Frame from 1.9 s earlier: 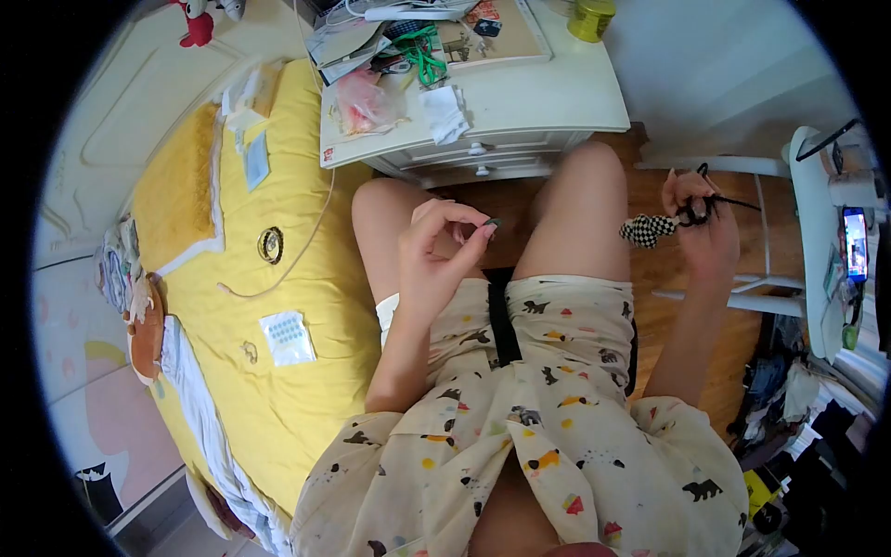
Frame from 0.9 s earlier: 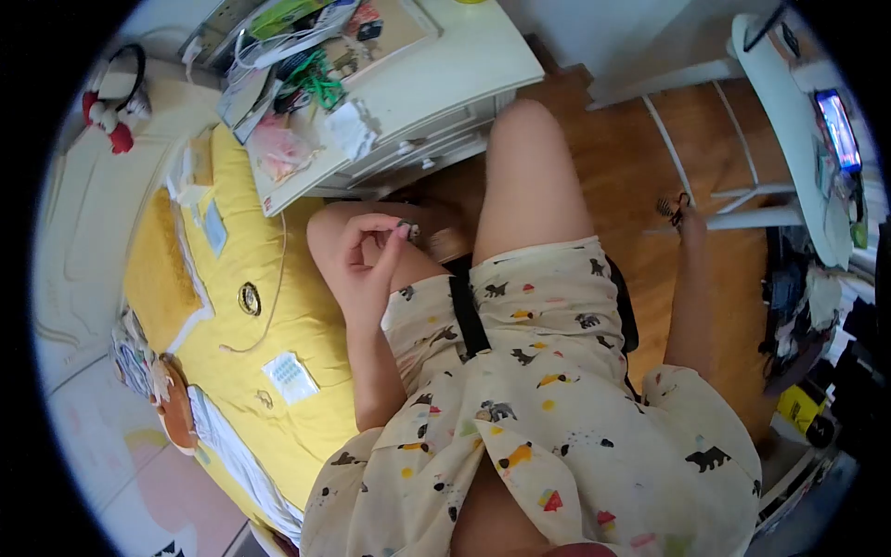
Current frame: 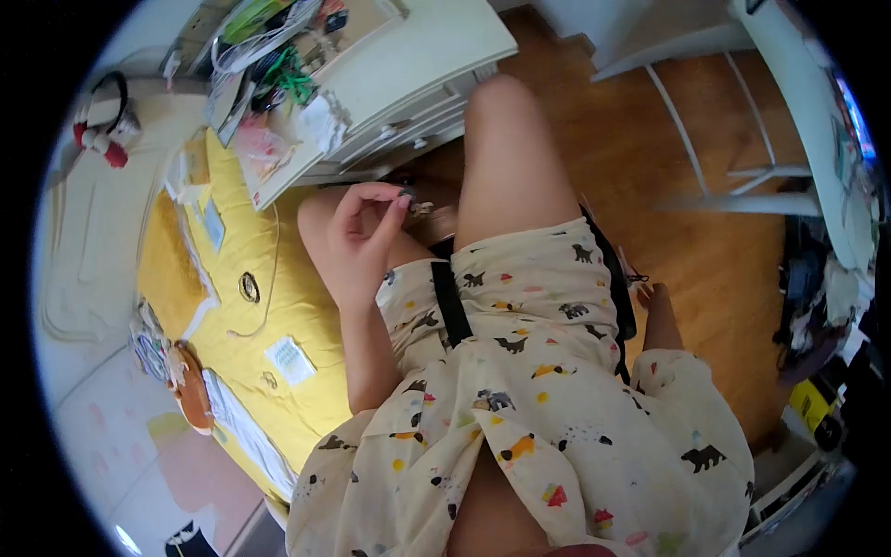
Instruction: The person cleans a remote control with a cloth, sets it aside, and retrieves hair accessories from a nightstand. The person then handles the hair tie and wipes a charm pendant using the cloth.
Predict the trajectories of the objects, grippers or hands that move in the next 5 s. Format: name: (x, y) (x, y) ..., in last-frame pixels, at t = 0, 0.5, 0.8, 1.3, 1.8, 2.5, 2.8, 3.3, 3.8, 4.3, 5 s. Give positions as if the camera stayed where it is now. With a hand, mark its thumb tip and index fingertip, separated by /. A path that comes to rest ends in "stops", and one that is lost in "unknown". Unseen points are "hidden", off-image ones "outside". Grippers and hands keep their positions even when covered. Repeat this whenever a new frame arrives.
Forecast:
beaded charm pendant with green loop: (418, 206) (378, 200) (345, 205) (331, 203) (398, 171) (400, 148) (389, 131) (345, 183) (346, 208) (342, 227) (341, 239)
white cloth: (322, 124) (322, 124) (322, 124) (322, 124) (322, 124) (319, 120) (323, 119) (355, 205) (375, 233) (400, 233) (387, 258)
left hand: (404, 204)/(398, 196) (363, 201)/(361, 192) (340, 208)/(337, 200) (337, 230)/(327, 221) (313, 199)/(296, 185) (312, 127)/(296, 133) (308, 122)/(302, 124) (327, 218)/(326, 213) (319, 238)/(338, 229) (347, 246)/(393, 200) (355, 260)/(384, 250)
right hand: (658, 280)/(651, 282) (635, 171)/(637, 164) (517, 140)/(510, 125) (351, 221)/(341, 206) (405, 172)/(405, 161) (410, 130)/(411, 124) (399, 110)/(404, 99) (349, 168)/(346, 153) (341, 195)/(345, 186) (342, 210)/(325, 199) (346, 226)/(327, 215)

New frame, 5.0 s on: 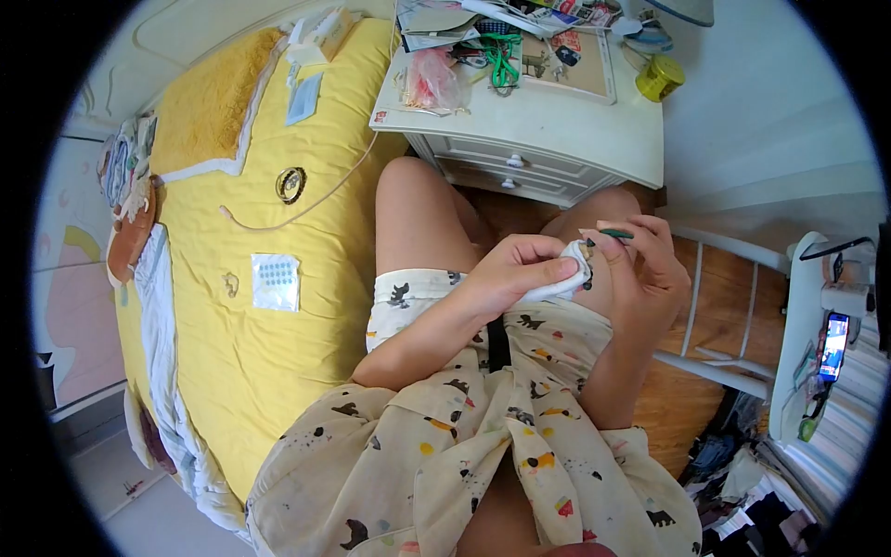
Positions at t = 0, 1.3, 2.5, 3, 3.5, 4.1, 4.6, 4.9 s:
beaded charm pendant with green loop: (590, 245) (598, 252) (588, 243) (587, 244) (582, 238) (568, 242) (564, 244) (558, 250)
white cloth: (564, 274) (563, 282) (553, 241) (561, 273) (550, 264) (534, 260) (530, 245) (539, 256)
left hand: (569, 263)/(581, 271) (563, 279)/(578, 281) (553, 236)/(566, 220) (568, 266)/(587, 250) (561, 250)/(574, 249) (548, 227)/(561, 247) (539, 222)/(556, 219) (543, 231)/(556, 227)
right hand: (599, 240)/(603, 225) (614, 240)/(618, 230) (597, 246)/(601, 236) (578, 250)/(585, 233) (581, 247)/(588, 233) (578, 238)/(581, 231) (578, 233)/(582, 226) (567, 235)/(571, 230)

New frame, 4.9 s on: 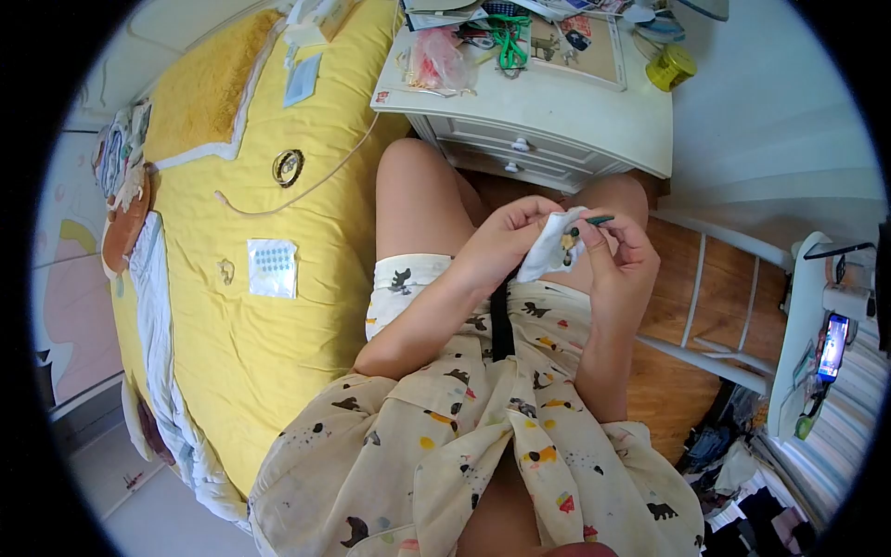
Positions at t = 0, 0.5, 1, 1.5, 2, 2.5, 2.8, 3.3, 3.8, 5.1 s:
beaded charm pendant with green loop: (571, 238) (581, 246) (577, 242) (574, 239) (590, 237) (581, 253) (590, 244) (576, 252) (575, 251) (610, 233)
white cloth: (551, 244) (565, 254) (562, 241) (560, 242) (559, 246) (558, 268) (558, 281) (557, 271) (560, 269) (565, 262)
left hand: (555, 218)/(567, 214) (552, 218)/(574, 236) (570, 247)/(578, 239) (565, 244)/(572, 239) (530, 198)/(565, 218) (559, 245)/(576, 244) (571, 270)/(582, 258) (569, 251)/(577, 251) (555, 236)/(572, 242) (569, 251)/(579, 246)
right hand: (581, 224)/(584, 218) (593, 233)/(601, 223) (588, 240)/(598, 228) (586, 236)/(594, 228) (609, 226)/(616, 221) (591, 241)/(598, 234) (583, 248)/(592, 240) (587, 242)/(594, 237) (586, 236)/(593, 231) (627, 215)/(622, 211)

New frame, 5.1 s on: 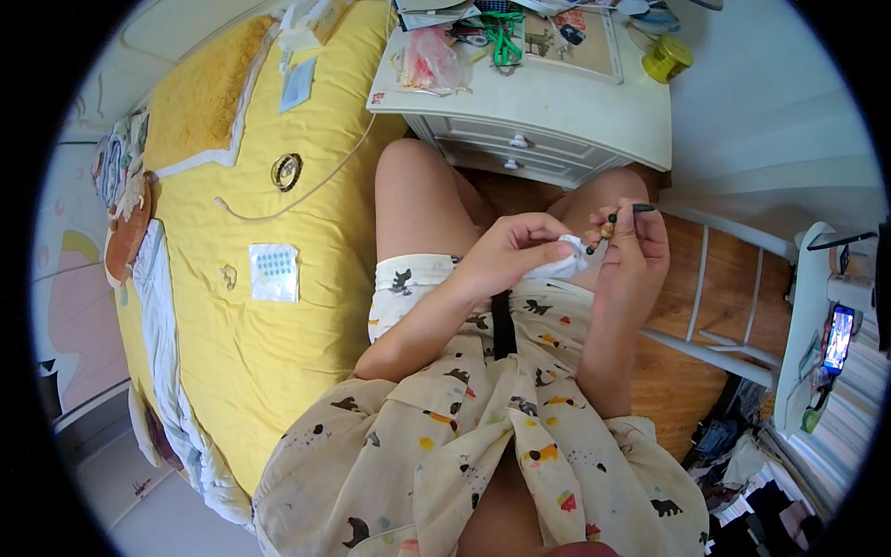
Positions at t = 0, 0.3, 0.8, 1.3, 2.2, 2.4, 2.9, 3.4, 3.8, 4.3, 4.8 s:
beaded charm pendant with green loop: (608, 228) (640, 242) (638, 255) (606, 241) (621, 231) (620, 228) (596, 227) (572, 224) (577, 214) (578, 222) (565, 214)
white cloth: (564, 259) (556, 243) (586, 235) (581, 271) (595, 234) (602, 237) (574, 229) (555, 212) (547, 205) (568, 215) (559, 216)
left hand: (567, 248)/(578, 243) (554, 230)/(565, 222) (581, 238)/(591, 214) (595, 247)/(602, 240) (592, 234)/(602, 200) (593, 252)/(608, 217) (571, 234)/(578, 217) (552, 202)/(560, 199) (519, 179)/(544, 178) (545, 218)/(571, 201) (556, 220)/(565, 204)
right hand: (625, 209)/(620, 205) (664, 220)/(657, 217) (675, 228)/(660, 234) (608, 222)/(613, 215) (608, 240)/(618, 228) (614, 232)/(636, 232) (584, 236)/(621, 235) (576, 228)/(610, 226) (571, 233)/(582, 211) (576, 233)/(584, 220) (567, 237)/(576, 225)

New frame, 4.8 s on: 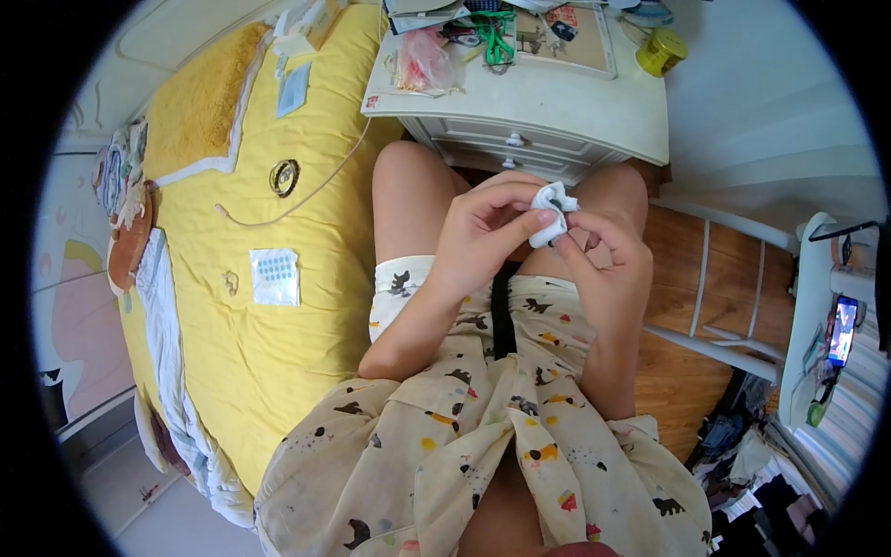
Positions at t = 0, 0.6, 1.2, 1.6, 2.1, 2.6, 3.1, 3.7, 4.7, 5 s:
beaded charm pendant with green loop: (558, 212) (556, 224) (552, 227) (549, 229) (570, 231) (566, 248) (557, 250) hidden (551, 240) (550, 239)
white cloth: (551, 213) (509, 182) (541, 218) (533, 221) (549, 212) (538, 227) (545, 232) (548, 238) (545, 242) (540, 240)
left hand: (549, 218)/(557, 201) (498, 188)/(508, 174) (537, 221)/(542, 205) (526, 196)/(538, 192) (538, 220)/(548, 199) (524, 225)/(531, 213) (523, 246)/(537, 220) (534, 250)/(545, 233) (539, 262)/(547, 226) (540, 248)/(544, 219)
right hand: (561, 235)/(569, 222) (558, 239)/(569, 230) (555, 240)/(566, 230) (555, 234)/(561, 223) (576, 238)/(582, 231) (558, 257)/(563, 253) (564, 266)/(569, 261) (562, 265)/(558, 254) (563, 263)/(567, 251) (559, 260)/(566, 248)

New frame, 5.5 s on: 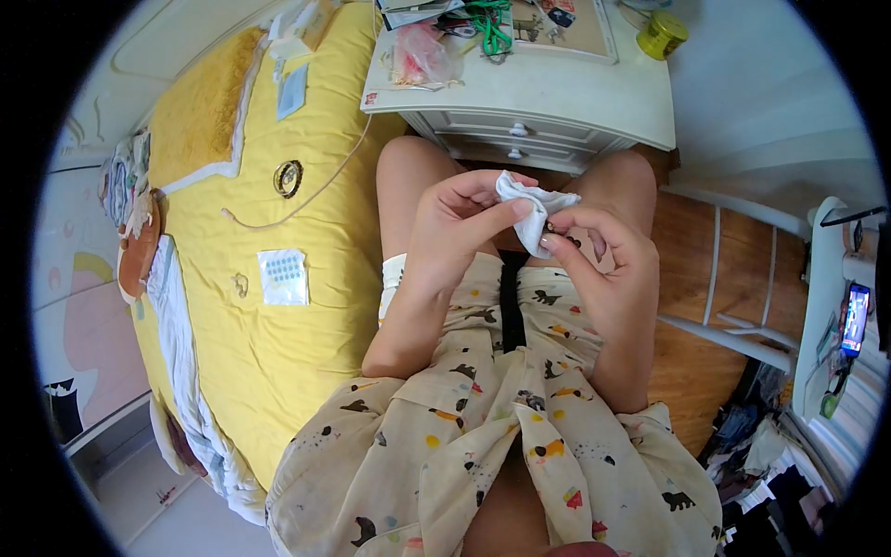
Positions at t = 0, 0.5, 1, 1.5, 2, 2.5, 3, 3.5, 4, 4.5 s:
beaded charm pendant with green loop: (548, 228) (549, 215) (617, 215) (613, 210) (612, 205) (601, 209) (613, 213) (624, 211) stops
white cloth: (533, 210) (528, 200) (530, 192) (544, 201) (579, 213) (576, 222) (563, 210) (543, 200) (570, 207) (575, 206)
left hand: (519, 208)/(528, 183) (499, 184)/(509, 163) (514, 195)/(522, 170) (538, 208)/(543, 179) (575, 227)/(570, 189) (569, 217)/(568, 190) (554, 204)/(554, 178) (539, 201)/(529, 172) (569, 235)/(566, 204) (563, 227)/(563, 204)
right hand: (551, 240)/(561, 225) (558, 235)/(559, 215) (634, 203)/(623, 187) (627, 196)/(622, 180) (624, 206)/(624, 188) (603, 211)/(612, 202) (632, 209)/(629, 191) (658, 203)/(649, 174) (655, 201)/(640, 169) (651, 203)/(640, 178)

